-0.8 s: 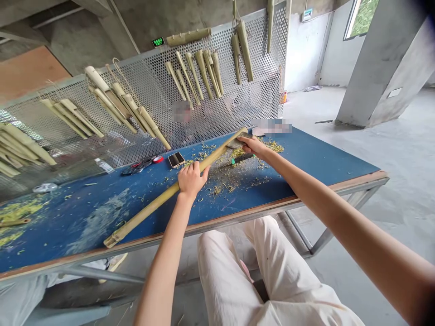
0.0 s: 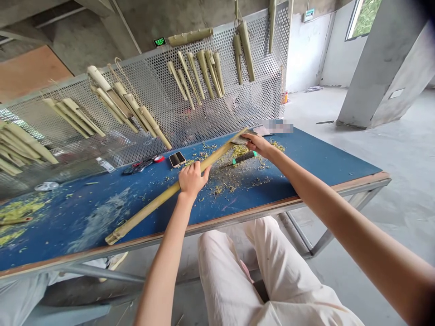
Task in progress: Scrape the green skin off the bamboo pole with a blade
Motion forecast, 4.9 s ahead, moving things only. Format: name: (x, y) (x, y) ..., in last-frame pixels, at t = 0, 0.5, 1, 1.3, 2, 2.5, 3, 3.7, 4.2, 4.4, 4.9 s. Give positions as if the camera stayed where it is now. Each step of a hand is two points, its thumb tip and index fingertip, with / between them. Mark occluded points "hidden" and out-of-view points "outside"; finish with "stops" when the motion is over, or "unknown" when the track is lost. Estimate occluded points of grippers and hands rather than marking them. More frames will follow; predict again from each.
dark flat scraper blade: (241, 139) (241, 139) (236, 144) (238, 141) (236, 146) (236, 145) (234, 148) (240, 146) (232, 160) (234, 148) (230, 153)
right hand: (241, 134)/(247, 140) (242, 135)/(249, 142) (238, 138)/(248, 145) (240, 136)/(249, 145) (237, 139)/(248, 147) (235, 141)/(247, 148) (234, 143)/(245, 150) (237, 138)/(248, 146) (226, 154)/(237, 159) (232, 144)/(241, 151) (230, 147)/(241, 154)

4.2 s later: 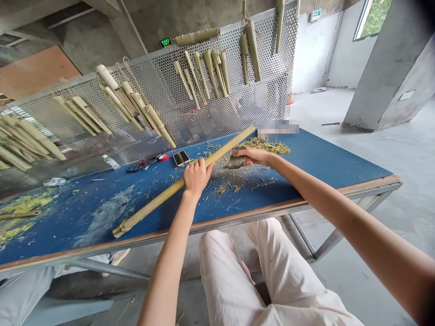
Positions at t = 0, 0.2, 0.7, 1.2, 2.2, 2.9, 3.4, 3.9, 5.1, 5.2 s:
dark flat scraper blade: (237, 159) (239, 147) (235, 152) (239, 145) (240, 146) (235, 150) (237, 147) (239, 145) (232, 155) (234, 154)
right hand: (231, 153)/(242, 158) (237, 143)/(247, 150) (235, 146)/(246, 153) (240, 141)/(250, 148) (239, 142)/(249, 148) (235, 144)/(245, 151) (238, 142)/(245, 150) (240, 141)/(247, 148) (228, 148)/(241, 156) (230, 149)/(242, 156)

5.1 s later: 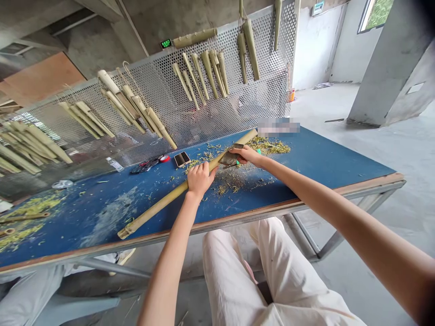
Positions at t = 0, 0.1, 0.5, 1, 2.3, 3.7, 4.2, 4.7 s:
dark flat scraper blade: (232, 156) (233, 154) (238, 146) (236, 152) (242, 147) stops
right hand: (228, 149)/(240, 156) (229, 150)/(241, 156) (239, 143)/(249, 148) (235, 147)/(245, 153) (241, 140)/(251, 147) stops

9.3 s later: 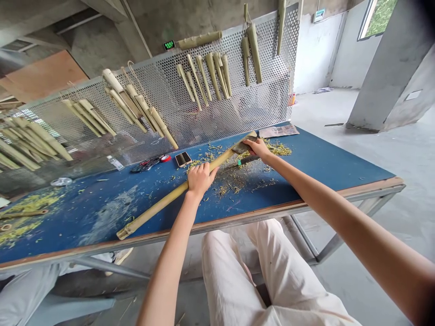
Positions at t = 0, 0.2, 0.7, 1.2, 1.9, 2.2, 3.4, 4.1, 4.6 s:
dark flat scraper blade: (241, 146) (241, 151) (238, 153) (241, 150) (247, 143) (244, 144) (240, 150) (235, 158) (243, 146)
right hand: (243, 141)/(250, 146) (240, 146)/(247, 150) (237, 148)/(246, 152) (242, 145)/(248, 148) (250, 139)/(256, 144) (246, 140)/(254, 144) (236, 149)/(240, 150) (231, 155)/(235, 162) (240, 146)/(244, 150)

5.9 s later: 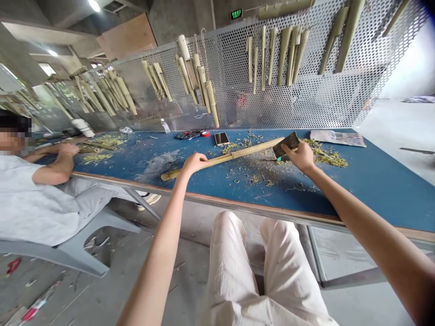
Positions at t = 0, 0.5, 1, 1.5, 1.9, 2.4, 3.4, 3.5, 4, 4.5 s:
long bamboo pole: (224, 158) (227, 158) (245, 156) (267, 162) (273, 163) (292, 159) (323, 159) stops
dark flat scraper blade: (286, 145) (288, 143) (301, 129) (264, 151) (262, 148) (245, 147) (315, 125) (315, 140) hidden hidden
left hand: (212, 164)/(208, 165) (210, 169)/(205, 163) (229, 165)/(224, 160) (237, 170)/(236, 164) (213, 174)/(208, 164) (230, 166)/(228, 161) (249, 160)/(246, 155) stops
right hand: (279, 143)/(285, 149) (282, 140)/(286, 145) (299, 131)/(298, 124) (270, 152)/(261, 152) (266, 151)/(261, 149) (242, 150)/(243, 147) (308, 129)/(310, 128) (308, 137)/(310, 138) unknown

